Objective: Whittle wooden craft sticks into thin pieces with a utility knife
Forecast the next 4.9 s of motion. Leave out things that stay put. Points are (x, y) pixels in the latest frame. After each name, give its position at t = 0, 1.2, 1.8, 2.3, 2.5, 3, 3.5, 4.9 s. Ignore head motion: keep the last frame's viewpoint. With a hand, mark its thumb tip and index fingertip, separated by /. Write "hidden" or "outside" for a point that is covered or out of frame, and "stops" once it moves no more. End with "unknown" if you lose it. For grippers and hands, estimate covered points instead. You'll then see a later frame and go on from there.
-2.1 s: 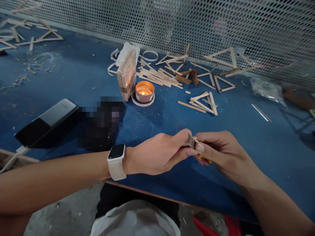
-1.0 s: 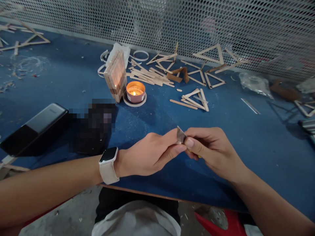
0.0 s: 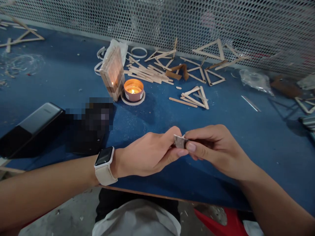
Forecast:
yellow utility knife: (187, 144) (188, 146) (190, 132) (190, 132) (189, 133) (189, 132) (189, 135) (188, 135)
left hand: (185, 150)/(176, 151) (188, 152)/(174, 152) (176, 132)/(184, 131) (176, 132)/(186, 124) (176, 131)/(190, 122) (177, 132)/(192, 121) (180, 136)/(191, 115) (181, 134)/(191, 110)
right hand: (182, 145)/(188, 159) (183, 146)/(189, 159) (184, 132)/(183, 139) (182, 132)/(176, 132) (182, 133)/(174, 131) (183, 131)/(175, 130) (184, 129)/(175, 135) (186, 129)/(174, 128)

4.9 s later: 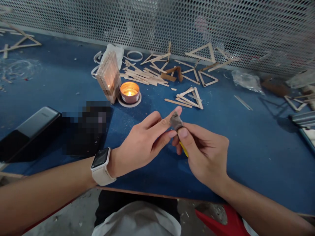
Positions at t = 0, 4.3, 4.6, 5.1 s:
yellow utility knife: (181, 134) (143, 113) (196, 108) (180, 114)
small wooden stick piece: hidden hidden (187, 106) (160, 111)
left hand: (174, 133)/(183, 110) (198, 213)/(204, 210) (181, 115)/(189, 119) (161, 110)/(161, 125)
right hand: (179, 128)/(168, 127) (128, 111)/(130, 107) (177, 107)/(183, 104) (174, 117)/(169, 113)

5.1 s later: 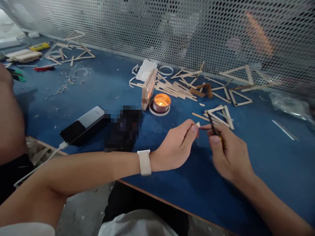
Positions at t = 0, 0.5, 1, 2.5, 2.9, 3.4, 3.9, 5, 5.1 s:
yellow utility knife: (216, 131) (213, 137) (214, 138) (221, 151) (221, 151) (219, 149) stops
small wooden stick piece: (198, 125) (198, 129) (201, 131) (214, 141) (215, 140) (213, 139) (210, 137) (212, 138) (212, 141)
left hand: (200, 124)/(197, 138) (201, 127)/(202, 141) (207, 131)/(208, 136) (211, 147)/(209, 150) (213, 147)/(210, 150) (213, 145)/(206, 150) (209, 145)/(201, 149) (214, 146)/(214, 151) (215, 149)/(215, 151)
right hand: (210, 133)/(201, 128) (209, 138)/(211, 143) (208, 140)/(203, 131) (214, 154)/(219, 159) (214, 154)/(215, 158) (211, 151)/(217, 158) (211, 147)/(214, 156) (217, 151)/(208, 146) (219, 153)/(207, 148)

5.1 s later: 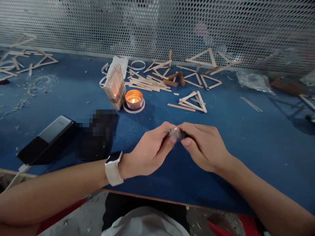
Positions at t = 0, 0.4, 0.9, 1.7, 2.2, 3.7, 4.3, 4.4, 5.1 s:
yellow utility knife: (182, 134) (182, 138) (184, 139) (181, 134) (184, 131) (182, 141) (181, 137) stops
small wooden stick piece: (176, 129) (177, 132) (178, 133) (176, 130) (175, 138) (180, 135) hidden hidden hidden
left hand: (178, 136)/(180, 138) (183, 149)/(177, 148) (184, 146)/(171, 150) (181, 138)/(171, 145) (183, 144)/(175, 148) (182, 147)/(179, 147) (182, 143)/(176, 147) (182, 143)/(176, 147) (183, 146)/(178, 149)
right hand: (180, 140)/(176, 136) (179, 143)/(186, 148) (180, 143)/(187, 150) (176, 136)/(188, 145) (180, 133)/(182, 142) (177, 142)/(186, 157) (178, 137)/(185, 155) (178, 139)/(185, 155) (178, 141)/(185, 156)

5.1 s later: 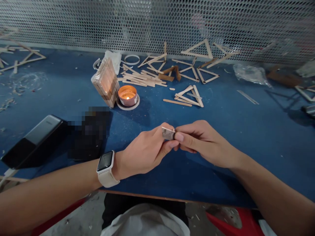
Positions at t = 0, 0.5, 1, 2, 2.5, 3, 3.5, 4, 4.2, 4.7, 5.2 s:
left hand: (178, 143)/(173, 146) (179, 142)/(175, 148) (181, 146)/(174, 149) stops
right hand: (172, 137)/(180, 153) (173, 138)/(179, 153) (173, 142)/(180, 154) (174, 139)/(183, 155) (175, 140)/(180, 156) (174, 141)/(179, 154) (175, 144)/(182, 156) (174, 144)/(182, 156) (174, 143)/(187, 155) (176, 140)/(190, 152) (172, 142)/(185, 153)

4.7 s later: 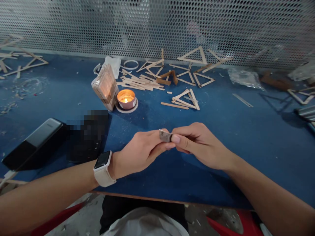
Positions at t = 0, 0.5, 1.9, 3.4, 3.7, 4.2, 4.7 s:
yellow utility knife: (171, 138) (169, 141) (171, 138) (170, 140) (170, 140) (171, 143) (169, 144)
right hand: (170, 141)/(185, 153) (167, 144)/(180, 154) (167, 141)/(183, 153) (168, 139)/(184, 153) (167, 142)/(183, 154) (169, 147)/(182, 157) (166, 148)/(185, 156)

